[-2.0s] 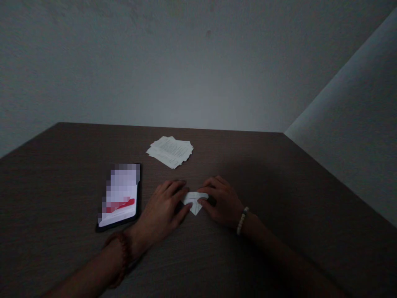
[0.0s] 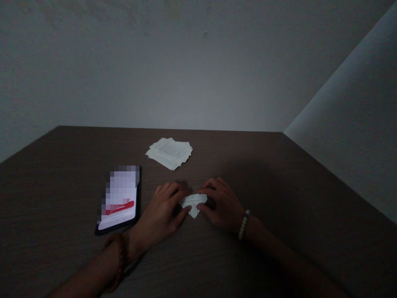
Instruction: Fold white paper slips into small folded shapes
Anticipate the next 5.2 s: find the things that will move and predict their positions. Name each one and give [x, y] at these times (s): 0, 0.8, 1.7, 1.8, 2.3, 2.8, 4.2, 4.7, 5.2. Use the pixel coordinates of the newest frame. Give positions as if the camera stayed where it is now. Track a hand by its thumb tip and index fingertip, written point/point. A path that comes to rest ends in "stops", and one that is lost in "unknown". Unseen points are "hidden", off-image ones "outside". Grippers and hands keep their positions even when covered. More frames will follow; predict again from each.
left hand: [189, 207]/[191, 198] [188, 204]/[189, 203] [185, 208]/[190, 211] [186, 212]/[191, 211] [185, 211]/[193, 209] [184, 213]/[193, 211] [184, 208]/[193, 200] [183, 212]/[198, 202] [187, 217]/[200, 211]
right hand: [199, 207]/[197, 196] [196, 203]/[197, 202] [202, 208]/[197, 209] [204, 211]/[197, 210] [199, 211]/[198, 209] [202, 216]/[198, 216] [210, 219]/[212, 223] stops

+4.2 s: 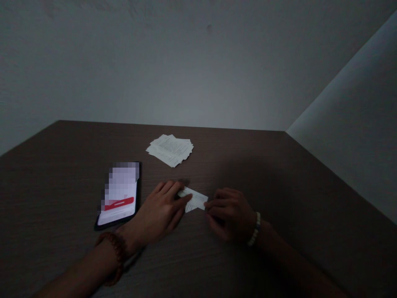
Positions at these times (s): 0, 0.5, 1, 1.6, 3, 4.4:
left hand: [184, 206]/[193, 198] [183, 209]/[198, 199] [187, 215]/[200, 209] [186, 210]/[195, 202] [183, 214]/[197, 199] [181, 210]/[188, 198]
right hand: [211, 217]/[213, 221] [210, 217]/[211, 220] [210, 217]/[211, 220] [210, 217]/[211, 221] [202, 214]/[193, 206] [202, 215]/[194, 207]

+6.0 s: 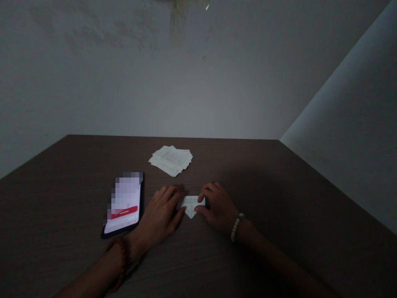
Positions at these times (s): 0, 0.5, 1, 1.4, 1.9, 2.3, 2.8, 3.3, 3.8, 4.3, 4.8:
left hand: [184, 208]/[185, 201] [184, 209]/[188, 201] [180, 211]/[187, 209] [187, 213]/[186, 217] [187, 210]/[187, 211] [189, 208]/[189, 211] [188, 207]/[187, 211] [187, 206]/[187, 209] stops
right hand: [196, 210]/[200, 202] [197, 211]/[199, 199] [201, 204]/[199, 206] [200, 212]/[199, 212] [199, 209]/[201, 210] [196, 208]/[201, 208] [195, 207]/[200, 208] [198, 207]/[198, 206] [202, 218]/[192, 213] [208, 212]/[204, 214] [210, 224]/[197, 220]

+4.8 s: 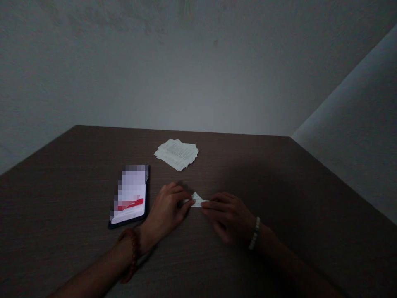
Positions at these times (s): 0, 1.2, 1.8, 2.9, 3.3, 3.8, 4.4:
left hand: [192, 201]/[192, 203] [185, 210]/[189, 210] [185, 205]/[189, 199] [189, 206]/[194, 202] [192, 206]/[192, 208] [192, 205]/[194, 210] [194, 202]/[197, 204]
right hand: [215, 221]/[202, 216] [214, 219]/[203, 215] [214, 220]/[204, 218] [208, 203]/[207, 205] [210, 211]/[203, 211] [207, 212]/[205, 210] [207, 216]/[202, 215]

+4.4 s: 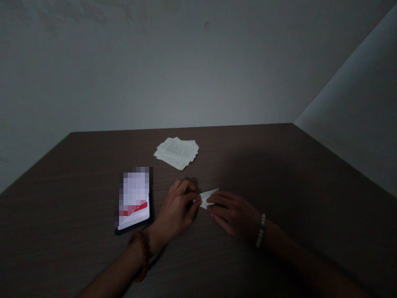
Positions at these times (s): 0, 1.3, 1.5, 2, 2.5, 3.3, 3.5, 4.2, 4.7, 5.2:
left hand: [198, 202]/[202, 203] [188, 219]/[200, 214] [187, 219]/[197, 213] [189, 221]/[200, 214] [191, 220]/[199, 214] [190, 219]/[199, 212] [189, 221]/[203, 212] [186, 221]/[198, 213] [197, 222]/[206, 210] [213, 217]/[214, 211]
right hand: [213, 214]/[208, 214] [216, 215]/[201, 209] [215, 216]/[201, 209] [215, 214]/[201, 208] [215, 214]/[201, 209] [216, 214]/[202, 208] [215, 216]/[202, 209] [218, 200]/[214, 199] [218, 198]/[213, 189] [219, 195]/[214, 188]

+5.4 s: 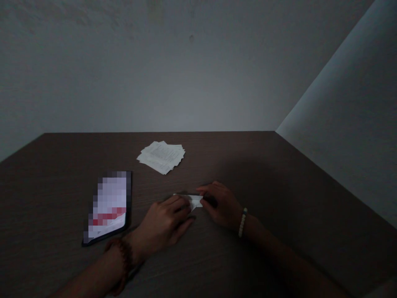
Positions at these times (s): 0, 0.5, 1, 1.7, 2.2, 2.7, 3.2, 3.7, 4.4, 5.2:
left hand: [191, 220]/[190, 215] [188, 215]/[192, 212] [187, 215]/[191, 211] [186, 227]/[191, 225] [187, 229]/[194, 224] [186, 229]/[194, 221] [186, 232]/[194, 223] [187, 227]/[198, 210] [187, 227]/[198, 213] [186, 227]/[195, 215]
right hand: [203, 201]/[197, 192] [206, 208]/[202, 206] [202, 205]/[200, 204] [201, 207]/[199, 207] [201, 206]/[199, 205] [201, 202]/[200, 202] [205, 218]/[201, 219] [214, 222]/[204, 219] stops

